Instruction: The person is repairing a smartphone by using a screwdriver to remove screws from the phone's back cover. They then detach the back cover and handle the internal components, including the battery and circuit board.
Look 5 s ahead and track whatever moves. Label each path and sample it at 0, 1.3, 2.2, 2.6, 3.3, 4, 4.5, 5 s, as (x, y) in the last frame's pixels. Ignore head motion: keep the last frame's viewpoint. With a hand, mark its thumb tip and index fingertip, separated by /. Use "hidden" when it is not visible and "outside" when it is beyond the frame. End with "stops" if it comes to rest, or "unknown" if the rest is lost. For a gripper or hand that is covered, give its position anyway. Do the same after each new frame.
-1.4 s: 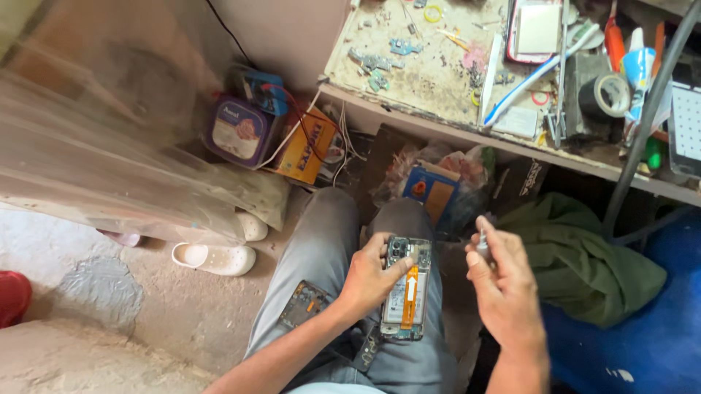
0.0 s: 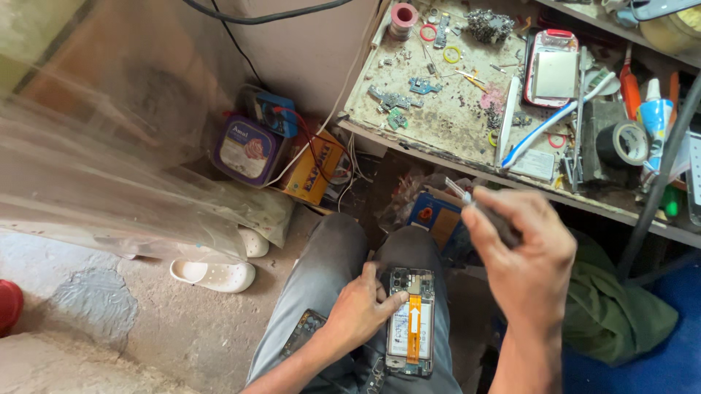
opened smartphone with exposed battery: (411, 322) (455, 337) (455, 337) (455, 337) (459, 337) (456, 347) stops
small precision screwdriver: (482, 211) (502, 392) (506, 365) (509, 360) (530, 354) (532, 354) (513, 360) (513, 360)
left hand: (403, 296)/(379, 270) (466, 366)/(472, 364) (472, 343)/(476, 345) (476, 343)/(479, 340) (481, 317)/(462, 298) (479, 330)/(481, 326) stops
right hand: (472, 213)/(485, 195) outside/(498, 380) (499, 367)/(503, 358) (502, 360)/(505, 351) (526, 352)/(531, 345) (527, 355)/(530, 343) (503, 357)/(509, 349) (502, 356)/(508, 347)

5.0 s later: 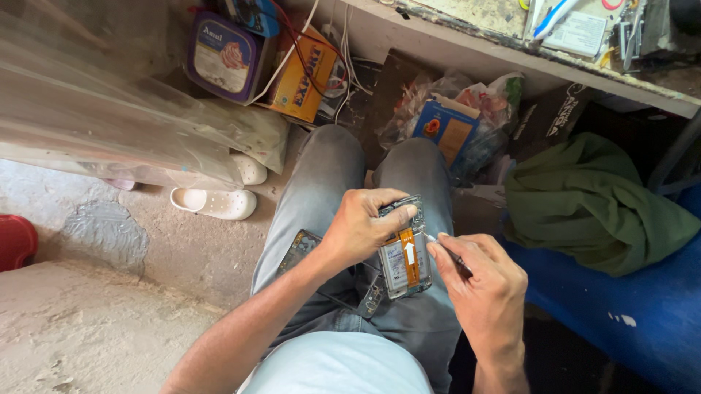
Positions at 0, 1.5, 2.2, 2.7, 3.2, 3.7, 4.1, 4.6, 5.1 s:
opened smartphone with exposed battery: (404, 247) (399, 249) (399, 250) (399, 253) (398, 256) (394, 269) (385, 242) (392, 237) (397, 226)
small precision screwdriver: (449, 253) (444, 240) (448, 244) (449, 252) (452, 261) (460, 290) (453, 274) (436, 260) (428, 228)
left hand: (412, 210)/(413, 207) (403, 224)/(410, 218) (404, 228)/(410, 222) (403, 233)/(409, 226) (407, 240)/(413, 234) (397, 257)/(405, 242) (390, 240)/(382, 202) (395, 235)/(386, 200) (396, 207)/(388, 180)
right hand: (432, 247)/(443, 235) (440, 236)/(443, 229) (436, 242)/(445, 231) (434, 250)/(443, 238) (437, 258)/(447, 246) (450, 286)/(461, 274) (447, 271)/(459, 260) (431, 257)/(437, 250) (423, 228)/(428, 218)

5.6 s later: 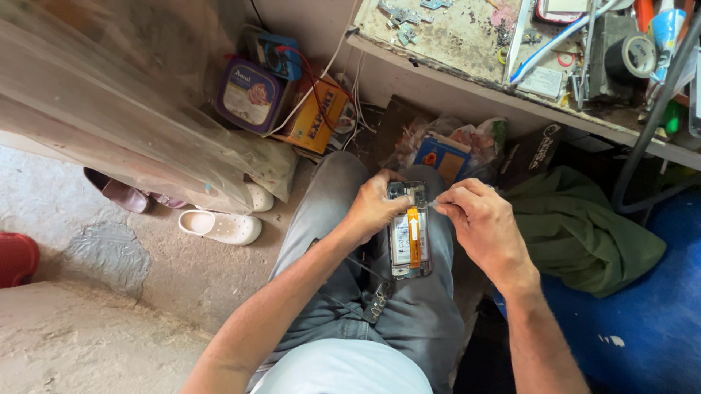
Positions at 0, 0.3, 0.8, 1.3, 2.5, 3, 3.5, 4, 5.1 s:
opened smartphone with exposed battery: (409, 230) (410, 231) (407, 231) (407, 231) (406, 234) (404, 254) (412, 250) (415, 240) (416, 241)
small precision screwdriver: (439, 206) (437, 206) hidden hidden hidden hidden (477, 242) (453, 221) (452, 276)
left hand: (416, 196)/(410, 177) (418, 197)/(410, 177) (418, 196)/(410, 178) (416, 195)/(408, 178) (421, 196)/(410, 180) (422, 215)/(412, 191) (426, 222)/(421, 184) (431, 212)/(423, 178) (427, 213)/(419, 183)
right hand: (438, 207)/(440, 199) (437, 205)/(440, 198) (433, 199)/(443, 199) (426, 201)/(446, 205) (418, 200)/(422, 183) (427, 213)/(440, 212) (486, 250)/(470, 231) (435, 223)/(428, 219) (432, 292)/(430, 260)

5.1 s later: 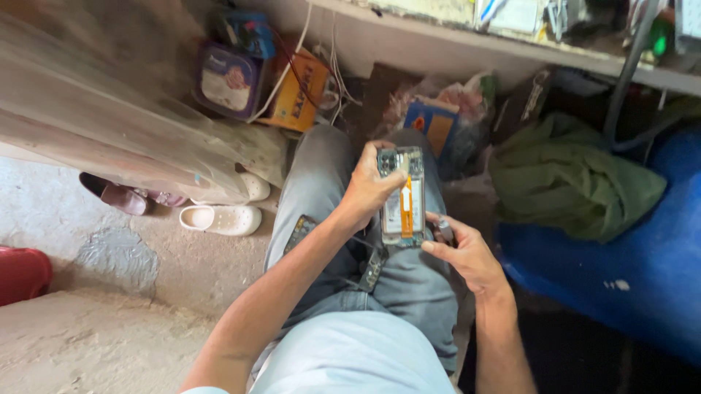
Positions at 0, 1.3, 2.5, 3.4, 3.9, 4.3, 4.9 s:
small precision screwdriver: (442, 229) (453, 171) (474, 176) (336, 229) (367, 220) (373, 211) (349, 241)
black phone back frame: (335, 254) (335, 254) (341, 248) (329, 243) (320, 236) (317, 230) (295, 263)
small orange flex cable piece: hidden hidden hidden hidden (347, 210) (354, 193) (325, 216)
left hand: (409, 167)/(399, 139) (418, 148)/(418, 153) (295, 232)/(289, 231) (290, 232)/(289, 234) (278, 234)/(276, 218) (292, 226)/(280, 194) (270, 229)/(279, 219)
right hand: (424, 246)/(421, 217) (432, 172)/(428, 177) (455, 175)/(451, 188) (331, 231)/(334, 226) (351, 223)/(355, 222) (357, 207)/(364, 202) (346, 222)/(334, 209)

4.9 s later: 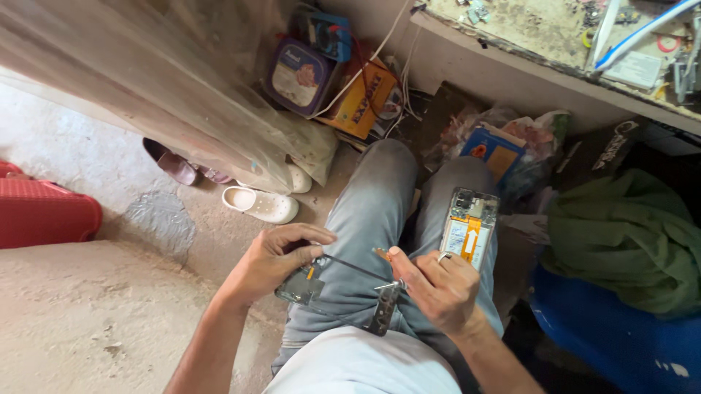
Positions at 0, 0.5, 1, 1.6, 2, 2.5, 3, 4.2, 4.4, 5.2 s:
small precision screwdriver: (401, 285) (383, 292) (400, 255) (394, 263) (392, 259) (391, 257) (388, 263) (387, 262) (387, 262) (419, 249)
black phone back frame: (340, 291) (368, 304) (369, 281) (377, 282) (375, 282) (374, 282) (377, 289) (374, 288) (373, 288) (381, 292)
small orange flex cable piece: (381, 253) (364, 263) (377, 249) (373, 252) (370, 250) (368, 251) (373, 265) hidden hidden hidden
left hand: (321, 251)/(331, 242) (362, 257)/(372, 260) (366, 256)/(370, 250) (358, 242)/(360, 231) (358, 246)/(360, 233) (356, 246)/(360, 238) (365, 268)/(371, 258) (357, 266)/(358, 258) (359, 270)/(359, 259) (366, 268)/(369, 271)
right hand: (400, 262)/(394, 249) (393, 277)/(376, 256) (380, 258)/(381, 247) (385, 264)/(389, 256) (382, 261)/(388, 255) (377, 259)/(384, 246) (379, 267)/(383, 257) (374, 268)/(383, 260) (375, 270)/(385, 263) (406, 254)/(409, 241)

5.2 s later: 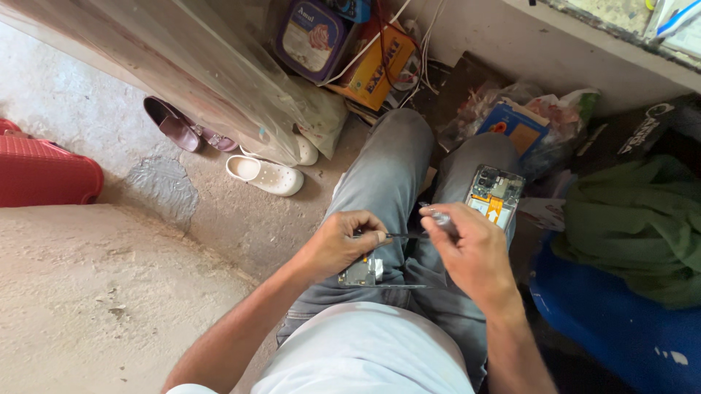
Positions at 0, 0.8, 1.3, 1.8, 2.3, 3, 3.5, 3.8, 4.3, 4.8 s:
small precision screwdriver: (440, 219) outside hidden hidden hidden hidden hidden hidden hidden hidden
black phone back frame: (396, 260) (401, 235) (423, 224) (418, 231) (413, 234) (427, 230) (425, 237) (426, 236) (416, 229) (415, 229)
left hand: (383, 236)/(386, 239) (380, 211)/(381, 215) (399, 202)/(399, 205) (406, 207)/(405, 202) (401, 213)/(403, 212) (399, 210)/(400, 210) (399, 215)/(404, 216) (400, 214)/(404, 216) (400, 208)/(400, 210) (397, 207)/(398, 209)
right hand: (427, 223)/(430, 211) outside (469, 199)/(482, 188) (421, 207)/(421, 193) (415, 212)/(419, 197) (472, 212)/(480, 197) (472, 217)/(464, 206) (470, 215)/(462, 202) (416, 224)/(417, 206) (414, 223)/(414, 205)

